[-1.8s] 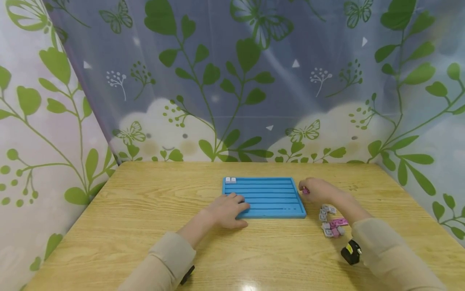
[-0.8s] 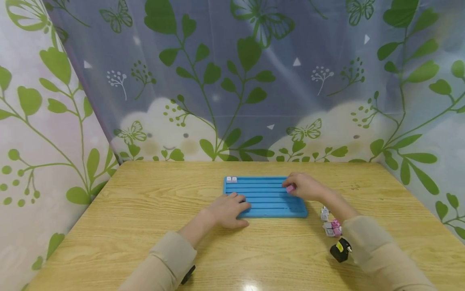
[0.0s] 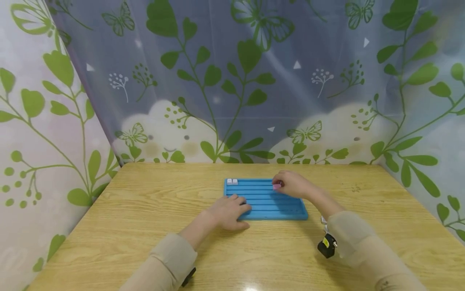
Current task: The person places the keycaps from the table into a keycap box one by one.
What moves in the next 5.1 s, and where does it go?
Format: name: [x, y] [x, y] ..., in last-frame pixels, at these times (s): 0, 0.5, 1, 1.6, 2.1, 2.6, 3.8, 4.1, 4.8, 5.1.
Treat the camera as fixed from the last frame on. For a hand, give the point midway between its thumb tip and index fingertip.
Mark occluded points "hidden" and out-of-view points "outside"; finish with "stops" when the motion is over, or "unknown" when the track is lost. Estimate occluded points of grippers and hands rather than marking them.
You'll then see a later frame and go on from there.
pink keycap: [277, 186] [264, 183] [254, 181] [250, 182] [249, 183] [246, 182] [241, 182] stops
right hand: [272, 185] [259, 182] [251, 180] [247, 179] [245, 180] [243, 179] [239, 179] [239, 180] [247, 178] [258, 178]

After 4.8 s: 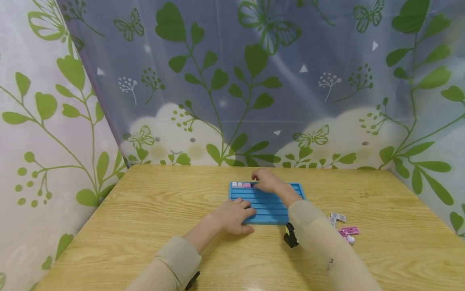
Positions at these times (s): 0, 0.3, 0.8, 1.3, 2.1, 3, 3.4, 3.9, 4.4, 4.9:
right hand: [252, 181] [264, 182] [285, 189] unknown

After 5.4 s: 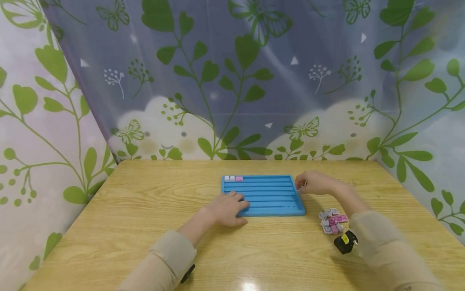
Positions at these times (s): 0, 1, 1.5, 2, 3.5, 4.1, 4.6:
white keycap: [299, 191] [273, 185] [265, 183] [261, 180] [249, 179] [248, 179] [245, 179]
right hand: [295, 189] [268, 183] [260, 180] [257, 179] [247, 177] stops

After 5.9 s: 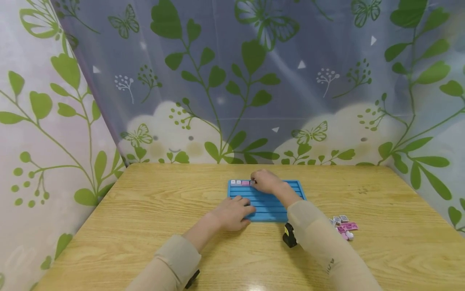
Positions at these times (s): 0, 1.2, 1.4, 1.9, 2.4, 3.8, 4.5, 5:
white keycap: [344, 219] [344, 219] [344, 219] [344, 219] [341, 217] [324, 197] [312, 197] [304, 197]
right hand: [251, 181] [276, 184] [290, 186] [322, 200] [335, 213] [318, 195] [305, 195] [297, 197]

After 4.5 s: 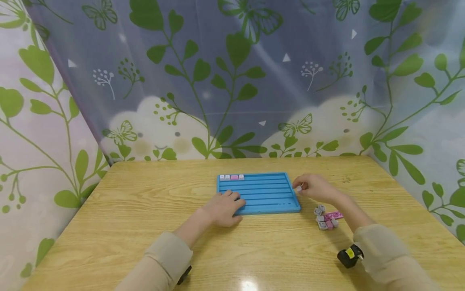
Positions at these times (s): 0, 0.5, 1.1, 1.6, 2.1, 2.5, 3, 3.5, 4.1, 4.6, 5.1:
white keycap: [299, 188] [291, 189] [281, 187] [265, 180] [253, 176] [250, 175] [249, 177] stops
right hand: [292, 187] [285, 189] [276, 186] [260, 179] [250, 175] [248, 173] [246, 174] stops

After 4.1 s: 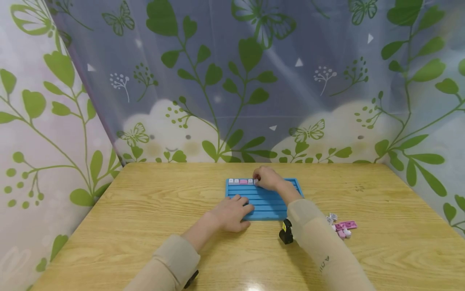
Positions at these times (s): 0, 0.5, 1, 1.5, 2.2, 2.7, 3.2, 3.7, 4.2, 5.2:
white keycap: [333, 217] [333, 217] [333, 217] [333, 217] [333, 217] [333, 217] [331, 215] [331, 214] [330, 209] [321, 200]
right hand: [253, 179] [253, 180] [253, 179] [267, 177] [311, 195] [326, 212] [324, 216] [325, 214] [324, 208] [315, 199]

